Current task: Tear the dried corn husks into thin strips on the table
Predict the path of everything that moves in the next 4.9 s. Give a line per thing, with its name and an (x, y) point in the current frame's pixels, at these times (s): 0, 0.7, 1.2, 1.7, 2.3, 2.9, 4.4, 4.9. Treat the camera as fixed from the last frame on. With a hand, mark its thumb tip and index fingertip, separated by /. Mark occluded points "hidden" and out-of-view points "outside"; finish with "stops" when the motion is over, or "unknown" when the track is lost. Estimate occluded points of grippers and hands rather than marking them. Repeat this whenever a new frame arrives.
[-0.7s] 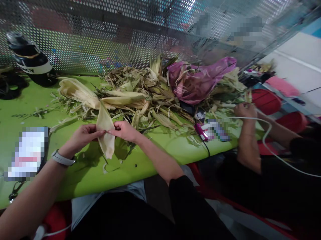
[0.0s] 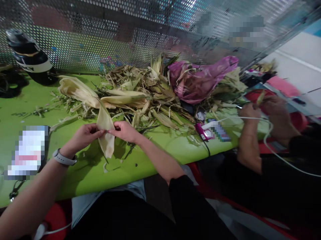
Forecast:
pale corn husk: (105, 130) (106, 131) (105, 133) (99, 128) (91, 119) stops
pale corn husk strip: hidden hidden hidden (154, 97) (106, 130) (106, 131) (150, 96) (114, 132)
right hand: (105, 133)/(110, 133) (109, 131)/(111, 133) (110, 130)/(109, 132) (147, 102)/(147, 103) (104, 137)/(109, 134) (105, 136)/(110, 136) (144, 103)/(145, 108) (112, 136)/(117, 136)

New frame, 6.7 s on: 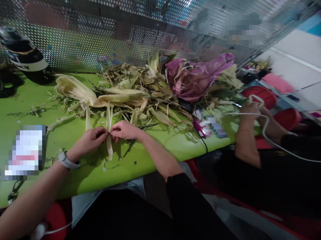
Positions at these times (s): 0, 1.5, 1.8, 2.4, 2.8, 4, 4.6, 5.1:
pale corn husk: (88, 120) (86, 126) (100, 127) (104, 126) (104, 127) (130, 111) (109, 127) (112, 121)
pale corn husk strip: (109, 133) (111, 137) (112, 147) stops
left hand: (108, 134)/(105, 139) (89, 128)/(81, 132) (100, 130)/(97, 133) (104, 133)/(103, 138) (105, 137)/(103, 141) (90, 124)/(90, 128) (109, 139)/(108, 135) (107, 135)/(107, 134)
right hand: (112, 135)/(112, 138) (113, 133)/(117, 136) (103, 132)/(106, 131) (103, 134)/(106, 133) (106, 137)/(108, 137) (128, 113)/(131, 116) (104, 134)/(107, 132) (105, 125)/(109, 126)

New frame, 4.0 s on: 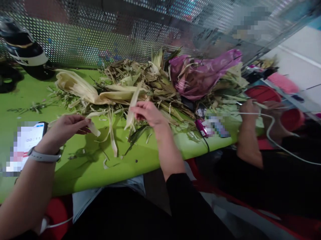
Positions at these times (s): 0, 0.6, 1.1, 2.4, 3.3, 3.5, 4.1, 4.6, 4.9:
pale corn husk: (132, 109) (110, 125) (114, 119) (111, 136) (100, 136) (102, 138) (105, 137) (103, 140) (103, 140)
left hand: (91, 121)/(90, 125) (110, 137)/(109, 133) (108, 133)/(108, 131) (101, 121)/(101, 115) (100, 120)/(98, 121) (101, 121)/(98, 121) (104, 124)/(102, 124) (105, 125)/(102, 125) (105, 125)/(103, 120)
right hand: (130, 110)/(133, 113) (105, 132)/(109, 130) (106, 123)/(110, 123) (102, 127)/(104, 130) (102, 129)/(105, 130) (100, 132)/(103, 132) (105, 122)/(108, 130) (102, 130)/(103, 133) (103, 131)/(103, 134)

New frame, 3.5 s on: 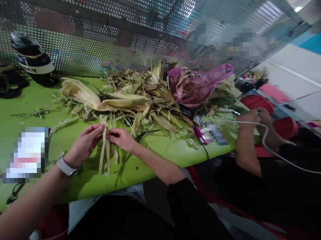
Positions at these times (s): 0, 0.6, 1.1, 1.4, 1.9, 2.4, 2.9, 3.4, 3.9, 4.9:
pale corn husk: (104, 144) (108, 143) (105, 146) (105, 146) (81, 143) (85, 142) (86, 141) (88, 141) (94, 140) (110, 139)
pale corn husk strip: (115, 151) (115, 151) (115, 151) (115, 151) (115, 151) (115, 151) (111, 154) (106, 141) (108, 140) hidden
left hand: (104, 127)/(101, 127) (107, 130)/(105, 130) (108, 131)/(105, 131) (108, 132)/(106, 126) (91, 120)/(89, 120) (91, 120)/(90, 120) (92, 120)/(90, 120) (93, 121)/(91, 121) (94, 122)/(91, 121) (102, 127)/(103, 126)
right hand: (103, 138)/(106, 138) (108, 128)/(111, 136) (104, 136)/(106, 139) (106, 137)/(105, 140) (115, 135)/(110, 136) (115, 147)/(110, 145) (113, 148)/(109, 147) (109, 133)/(107, 132) stops

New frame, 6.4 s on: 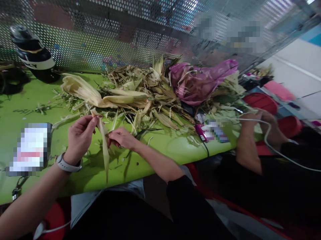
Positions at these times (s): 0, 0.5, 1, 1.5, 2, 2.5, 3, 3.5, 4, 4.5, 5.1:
pale corn husk: (103, 140) (105, 125) (106, 132) (91, 94) (106, 102) (121, 104) (120, 106) (123, 106) (125, 113) (104, 128) (98, 124)
pale corn husk strip: (114, 123) (114, 123) (114, 123) (111, 128) (111, 120) (124, 102) hidden hidden hidden hidden hidden
left hand: (99, 120)/(101, 119) (103, 127)/(104, 124) (104, 138)/(104, 137) (87, 113)/(89, 115) (103, 121)/(103, 123) (111, 127)/(112, 128) (108, 126)/(111, 128) (113, 131)/(114, 130) (109, 129)/(110, 130) (104, 135)/(103, 129) (83, 113)/(82, 112)
right hand: (107, 135)/(110, 144) (107, 131)/(104, 132) (112, 128)/(112, 131) (104, 135)/(118, 139) (110, 123)/(112, 127) (113, 118)/(114, 119) (114, 119)/(114, 121) (115, 115)/(122, 108) (133, 103)/(139, 96) (103, 133)/(99, 125) (105, 130)/(103, 137)

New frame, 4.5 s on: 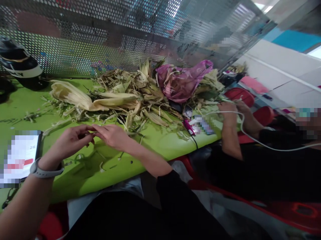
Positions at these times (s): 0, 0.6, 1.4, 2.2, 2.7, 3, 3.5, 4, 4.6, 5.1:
pale corn husk: (96, 131) (90, 128) (89, 134) (88, 125) (84, 125) (82, 122) (97, 118) (95, 119) (66, 105) (61, 103)
long curled corn husk: (115, 103) (115, 103) (115, 103) (115, 103) (115, 103) (115, 103) (115, 103) (115, 103) (115, 103) (111, 89)
left hand: (96, 137)/(95, 132) (74, 118)/(73, 117) (69, 118)/(67, 117) (69, 120)/(67, 120) (65, 117)/(62, 116) (59, 111)/(55, 111) (102, 128)/(103, 133) (102, 129)/(104, 128) (75, 118)/(78, 122) (69, 118)/(73, 120)
right hand: (96, 136)/(91, 129) (97, 132)/(95, 140) (92, 142)/(89, 147) (99, 132)/(101, 127) (99, 134)/(102, 137) (98, 135)/(101, 137) (97, 127)/(100, 130) (97, 127)/(98, 132) (101, 119)/(100, 121) (103, 104)/(100, 103)

